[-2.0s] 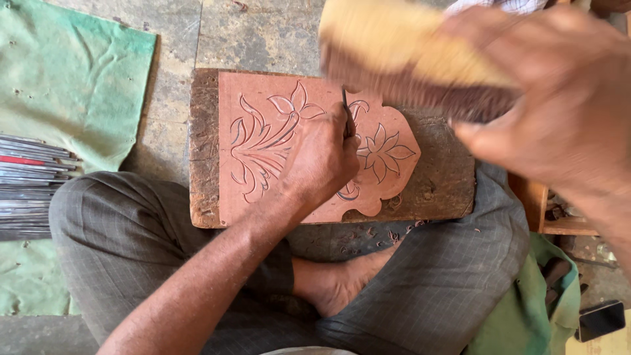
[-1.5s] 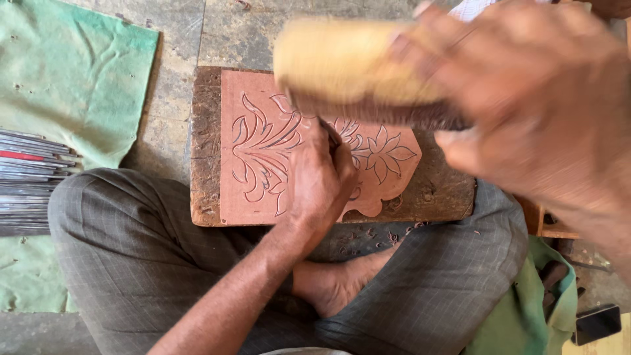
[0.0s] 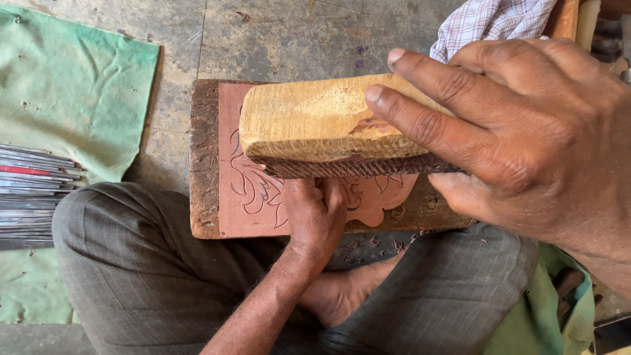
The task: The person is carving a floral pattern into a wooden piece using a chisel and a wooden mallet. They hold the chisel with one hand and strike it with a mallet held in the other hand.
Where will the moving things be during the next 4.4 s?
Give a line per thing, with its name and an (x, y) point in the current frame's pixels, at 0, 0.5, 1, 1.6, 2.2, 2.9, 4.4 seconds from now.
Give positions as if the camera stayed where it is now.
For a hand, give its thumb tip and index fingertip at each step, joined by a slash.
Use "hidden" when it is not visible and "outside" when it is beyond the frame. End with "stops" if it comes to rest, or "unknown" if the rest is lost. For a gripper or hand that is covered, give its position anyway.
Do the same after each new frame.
thin metal chisel: hidden hidden hidden hidden (327, 148) (324, 137) (352, 130)
two-tone wooden mallet: (355, 126) (350, 126) (330, 107) (309, 98) (320, 91) (349, 58) (433, 69)
left hand: (325, 179)/(326, 180) (324, 175)/(326, 174) (326, 165)/(320, 175) (331, 157)/(322, 169) (334, 149)/(327, 150) (339, 149)/(328, 145) (355, 148)/(352, 142)
right hand: (433, 162)/(381, 103) (427, 157)/(372, 101) (405, 145)/(358, 80) (380, 129)/(334, 69) (392, 132)/(340, 57) (399, 115)/(358, 30) (464, 115)/(460, 31)

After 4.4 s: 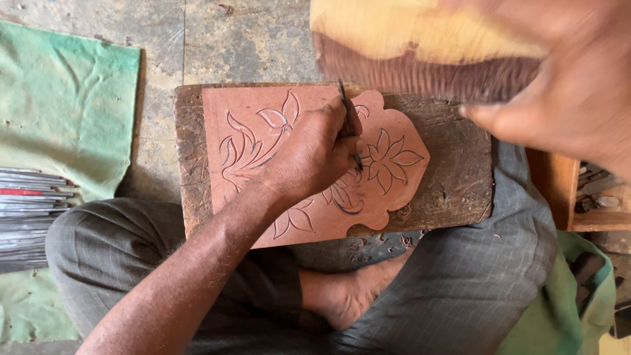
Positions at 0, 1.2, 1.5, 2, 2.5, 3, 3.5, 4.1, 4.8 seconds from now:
thin metal chisel: (350, 120) (385, 126) (393, 132) (403, 140) (412, 151) (424, 177) (422, 192) hidden hidden
two-tone wooden mallet: (434, 49) (524, 71) (545, 83) (542, 107) (547, 142) (532, 198) (515, 233) (557, 293) (554, 289)
left hand: (354, 140)/(350, 133) (381, 148)/(376, 141) (390, 156)/(384, 145) (393, 164)/(391, 150) (398, 169)/(402, 163) (401, 182)/(407, 184) (405, 194)/(420, 194) (353, 233)/(370, 213) (356, 249)/(353, 241)
right hand: (470, 99)/(463, 4) (502, 135)/(510, 70) (500, 146)/(523, 86) (502, 168)/(531, 113) (503, 203)/(534, 162) (486, 241)/(547, 201) (466, 266)/(536, 226) (582, 294)/(550, 260) (582, 278)/(545, 256)

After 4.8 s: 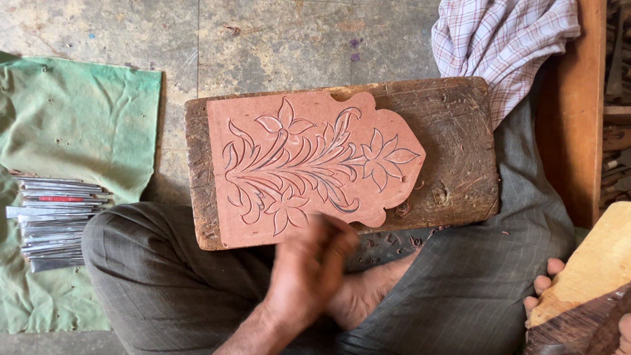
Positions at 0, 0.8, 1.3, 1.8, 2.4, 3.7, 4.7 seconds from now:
thin metal chisel: hidden (304, 157) (309, 153) (315, 145) (320, 134) (368, 125) (395, 143)
two-tone wooden mallet: (587, 294) (588, 290) (557, 257) (364, 69) (352, 53) (464, 78) (495, 124)
left hand: (349, 241)/(347, 235) (324, 162)/(310, 155) (328, 157)/(316, 151) (329, 153)/(320, 154) (331, 145)/(326, 142) (364, 145)/(364, 140) (383, 163)/(387, 155)
right hand: (622, 283)/(574, 257) (626, 297)/(579, 259) (544, 281)/(549, 235) (421, 126)/(400, 30) (411, 105)/(371, 23) (467, 131)/(487, 33) (479, 180)/(528, 105)

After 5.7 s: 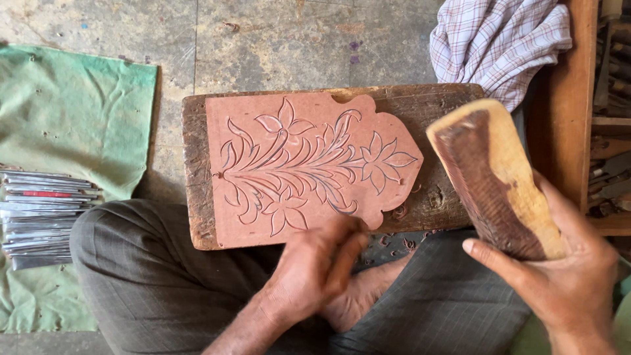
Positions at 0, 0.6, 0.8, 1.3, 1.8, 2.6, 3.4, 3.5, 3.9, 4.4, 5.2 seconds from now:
thin metal chisel: hidden (387, 137) (423, 142) (426, 144) (423, 145) (407, 127) (400, 120) (398, 118) (389, 115) (380, 113) (370, 110)
two-tone wooden mallet: (498, 185) (529, 158) (535, 192) (533, 187) (535, 156) (518, 120) (517, 78) (541, 63) (496, 67) (473, 62) (456, 51)
left hand: (355, 238)/(356, 228) (384, 137)/(396, 135) (403, 150)/(413, 152) (404, 152)/(419, 153) (399, 150)/(398, 155) (382, 139)/(383, 144) (373, 137)/(378, 137) (371, 136)/(374, 137) (365, 136)/(366, 137) (363, 133)/(362, 135) (355, 134)/(356, 138)
right hand: (474, 239)/(521, 170) (492, 212)/(529, 156) (501, 238)/(539, 187) (496, 238)/(538, 185) (493, 210)/(568, 149) (495, 181)/(550, 104) (492, 146)/(544, 56) (488, 137)/(535, 54) (488, 131)/(531, 31) (481, 121)/(498, 24) (472, 108)/(481, 13)

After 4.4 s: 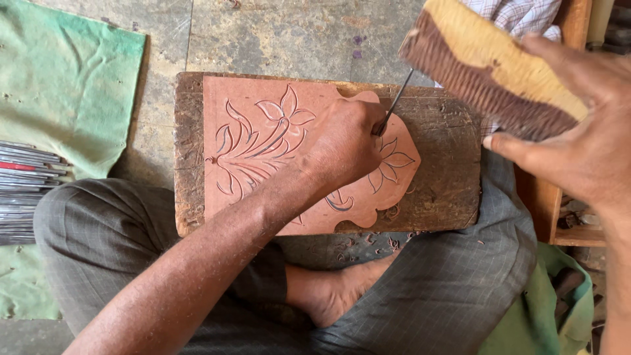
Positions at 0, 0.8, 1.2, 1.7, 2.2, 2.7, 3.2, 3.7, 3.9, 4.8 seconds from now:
thin metal chisel: (388, 114) (379, 110) (378, 112) (385, 118) (401, 127) (382, 165) (292, 171) hidden hidden hidden
two-tone wooden mallet: (495, 74) (479, 61) (525, 43) (511, 57) (528, 91) (499, 129) (445, 138) (318, 134) (304, 134) (259, 129)
left hand: (369, 133)/(368, 135) (361, 133)/(362, 137) (361, 135)/(364, 137) (362, 141)/(372, 138) (377, 147)/(378, 145) (370, 164)/(375, 164) (314, 165)/(303, 161) (321, 176)/(326, 181) (319, 176)/(325, 176) (320, 168)/(325, 163)
right hand: (493, 133)/(528, 40) (485, 120)/(511, 26) (489, 111)/(520, 13) (485, 124)/(521, 31) (493, 157)/(530, 82) (481, 183)/(525, 113) (456, 198)/(479, 117) (391, 157)/(339, 116) (373, 139)/(312, 115) (302, 126)/(265, 106)

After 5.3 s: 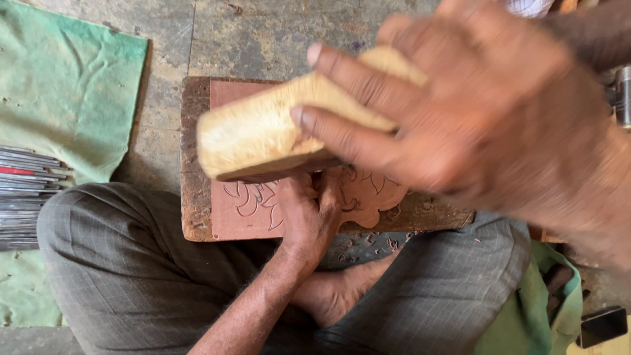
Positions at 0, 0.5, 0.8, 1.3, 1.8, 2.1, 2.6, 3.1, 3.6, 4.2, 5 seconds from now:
thin metal chisel: hidden hidden hidden hidden hidden hidden (326, 169) (397, 127) stops
two-tone wooden mallet: (311, 120) (319, 115) (329, 113) (305, 101) (331, 109) (367, 115) (466, 154) (510, 217) (521, 173) (565, 108) (541, 99)
left hand: (330, 168)/(330, 166) (333, 166)/(336, 162) (339, 162)/(336, 163) (343, 159)/(342, 163) (345, 158)/(341, 163) (346, 159)/(343, 169) (346, 175)/(342, 162) (386, 144)/(394, 132) (384, 146)/(395, 128) (382, 146)/(390, 125) (376, 142)/(392, 130)
right hand: (357, 125)/(311, 100) (376, 126)/(337, 96) (385, 130)/(351, 92) (384, 116)/(341, 78) (393, 114)/(366, 80) (417, 123)/(388, 87) (484, 204)/(520, 146) (482, 258)/(522, 207) (490, 216)/(535, 162) (503, 156)/(569, 79) (491, 155)/(563, 77)

